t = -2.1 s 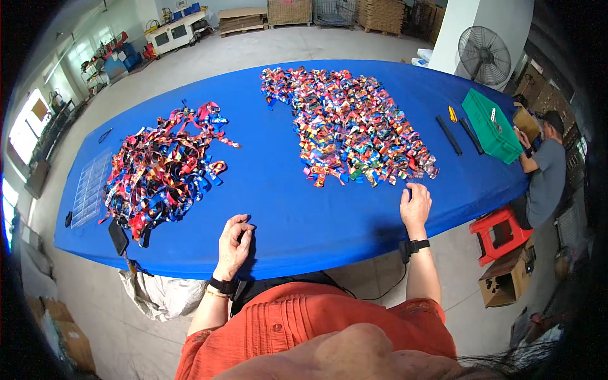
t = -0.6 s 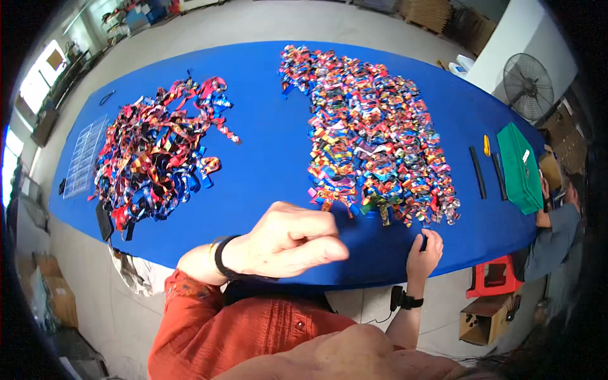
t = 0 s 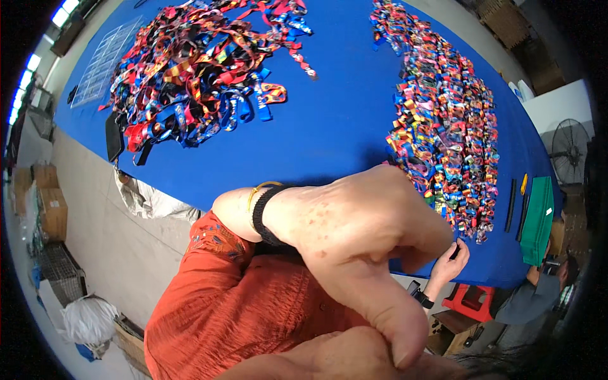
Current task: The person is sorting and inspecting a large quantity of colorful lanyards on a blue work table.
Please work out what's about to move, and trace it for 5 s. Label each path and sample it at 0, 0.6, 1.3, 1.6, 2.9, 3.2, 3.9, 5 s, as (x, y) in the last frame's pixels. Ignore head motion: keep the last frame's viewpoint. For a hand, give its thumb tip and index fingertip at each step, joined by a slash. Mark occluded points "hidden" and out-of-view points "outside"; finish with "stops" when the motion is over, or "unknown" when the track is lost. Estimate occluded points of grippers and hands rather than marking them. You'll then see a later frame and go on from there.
red cartoon-print lanyard: (273, 93) (273, 93) (273, 93) (273, 93) (292, 65) (317, 94) (323, 141) (355, 162)
left hand: (390, 349)/(392, 265) outside/(350, 310) outside/(365, 324) (418, 327)/(394, 283) (287, 54)/(288, 53) (318, 89)/(322, 90) (356, 156)/(342, 150) (328, 154)/(324, 144)

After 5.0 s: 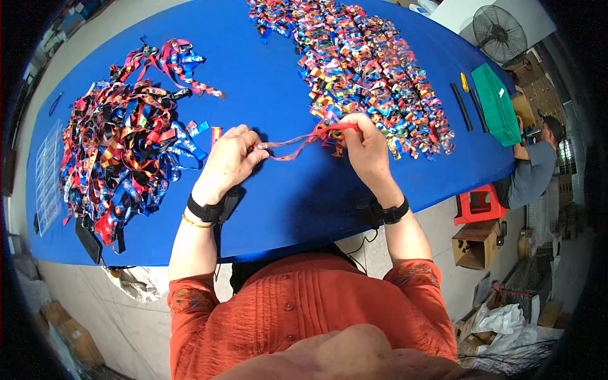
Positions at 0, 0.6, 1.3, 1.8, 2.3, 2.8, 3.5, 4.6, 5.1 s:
red cartoon-print lanyard: (293, 147) (313, 134) (284, 165) (276, 176) (254, 166) (207, 178) stops
left hand: (267, 154)/(260, 148) (260, 155)/(261, 155) (210, 134)/(215, 129) (249, 162)/(264, 162) (213, 131)/(224, 128) (143, 123)/(125, 113) (211, 128)/(203, 124) (189, 128)/(185, 125) (199, 130)/(198, 115)
right hand: (346, 127)/(342, 125) (379, 125)/(374, 120) (362, 181)/(360, 182) (314, 198)/(310, 169) (317, 192)/(313, 184) (321, 197)/(317, 180) stops

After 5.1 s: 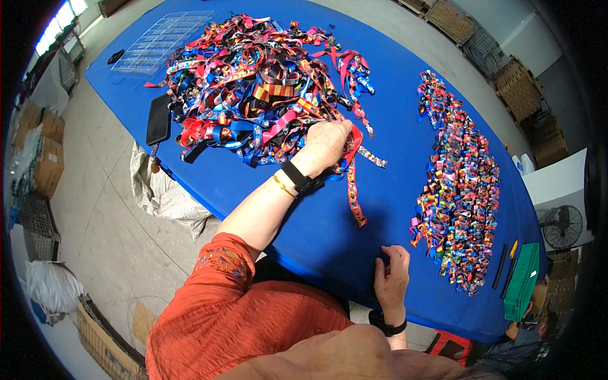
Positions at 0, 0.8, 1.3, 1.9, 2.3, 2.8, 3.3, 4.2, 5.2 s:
red cartoon-print lanyard: hidden hidden hidden hidden hidden hidden hidden (377, 176) (385, 211)
left hand: (335, 141)/(345, 131) (346, 161)/(353, 151) (349, 151)/(354, 143) (350, 161)/(348, 150) (353, 161)/(356, 150) (366, 174)/(369, 167) (368, 170)/(370, 166) (378, 175)/(376, 171) (385, 218)/(383, 214)
right hand: (382, 260)/(387, 249) (383, 260)/(387, 249) (382, 261)/(386, 249) (384, 259)/(387, 249) (383, 260)/(387, 249) (383, 260)/(388, 248) (384, 260)/(388, 249) (385, 260)/(388, 248) (387, 219)/(394, 205)

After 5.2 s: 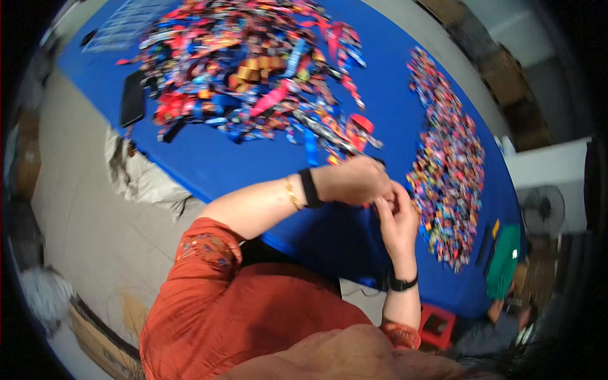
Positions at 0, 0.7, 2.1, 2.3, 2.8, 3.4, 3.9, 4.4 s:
red cartoon-print lanyard: (340, 142) (340, 142) (340, 142) (340, 142) (340, 142) (340, 142) (336, 170) (290, 113)
red cartoon-print lanyard: (378, 190) (384, 192) (389, 192) (395, 184) (389, 192) (370, 204) (372, 210) (371, 216)
red lanyard with plain back: hidden (357, 210) (372, 201) (375, 205) (365, 181) (322, 116) (322, 86) hidden
white patterned lanyard: (372, 142) (372, 142) (372, 142) (372, 142) (372, 142) (372, 142) (372, 142) (324, 94)
left hand: (378, 198)/(376, 193) (376, 191)/(378, 186) (371, 190)/(372, 183) (365, 172)/(368, 166) (360, 133)/(358, 130) (301, 70)/(305, 51) (347, 182)/(373, 159) (300, 109)/(299, 85)
right hand: (381, 199)/(388, 184) (392, 200)/(395, 199) (400, 198)/(402, 193) (417, 203)/(418, 198) (411, 214)/(406, 211) (393, 218)/(391, 212) (393, 222)/(388, 217) (402, 235)/(396, 225)

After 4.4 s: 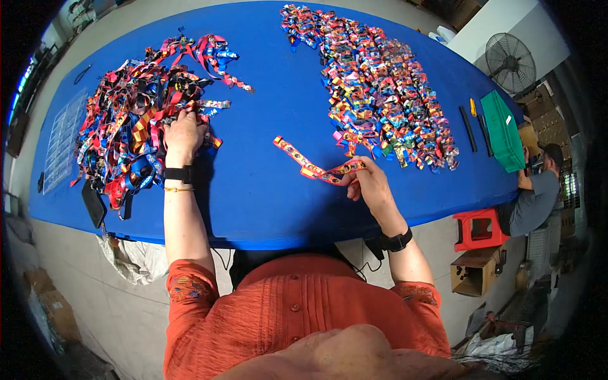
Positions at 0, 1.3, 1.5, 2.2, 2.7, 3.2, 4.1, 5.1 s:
red cartoon-print lanyard: (315, 171) (311, 191) (313, 193) (306, 199) (306, 197) (307, 199) (291, 199) (292, 205)
left hand: (205, 129)/(194, 111) (255, 180)/(251, 187) (257, 187)/(253, 192) (219, 202)/(213, 204) (200, 194)/(198, 195) (196, 195)/(191, 196) (290, 234)/(281, 200) (247, 228)/(238, 199)
right hand: (356, 169)/(346, 164) (353, 205)/(357, 203) (360, 205)/(361, 206) (379, 195)/(384, 195) (390, 196)/(393, 196) (392, 197)/(395, 193) (350, 212)/(347, 199) (368, 222)/(376, 200)

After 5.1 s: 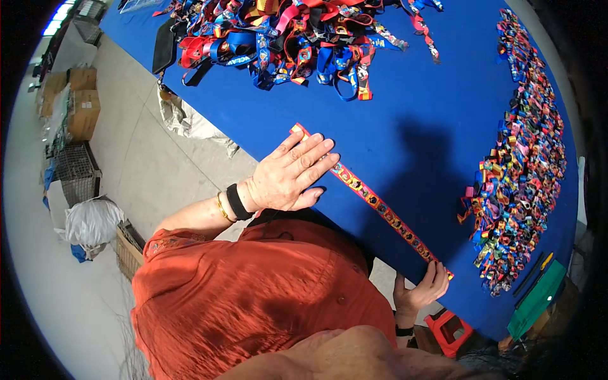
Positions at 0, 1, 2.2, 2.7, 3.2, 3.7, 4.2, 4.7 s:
red cartoon-print lanyard: (375, 201) (372, 205) (381, 204) (386, 209) (388, 213) (387, 213) (398, 218) (389, 213)
left hand: (318, 188)/(335, 156) (314, 184)/(331, 159) (311, 173)/(334, 149) (310, 172)/(333, 149) (310, 170)/(332, 146) (307, 170)/(329, 145) (308, 165)/(330, 142) (312, 169)/(333, 147)
right hand: (410, 269)/(434, 262) (421, 266)/(433, 265) (409, 277)/(430, 256) (390, 268)/(416, 245) (406, 278)/(427, 255) (407, 280)/(425, 254) (411, 277)/(428, 251) (395, 275)/(425, 254)

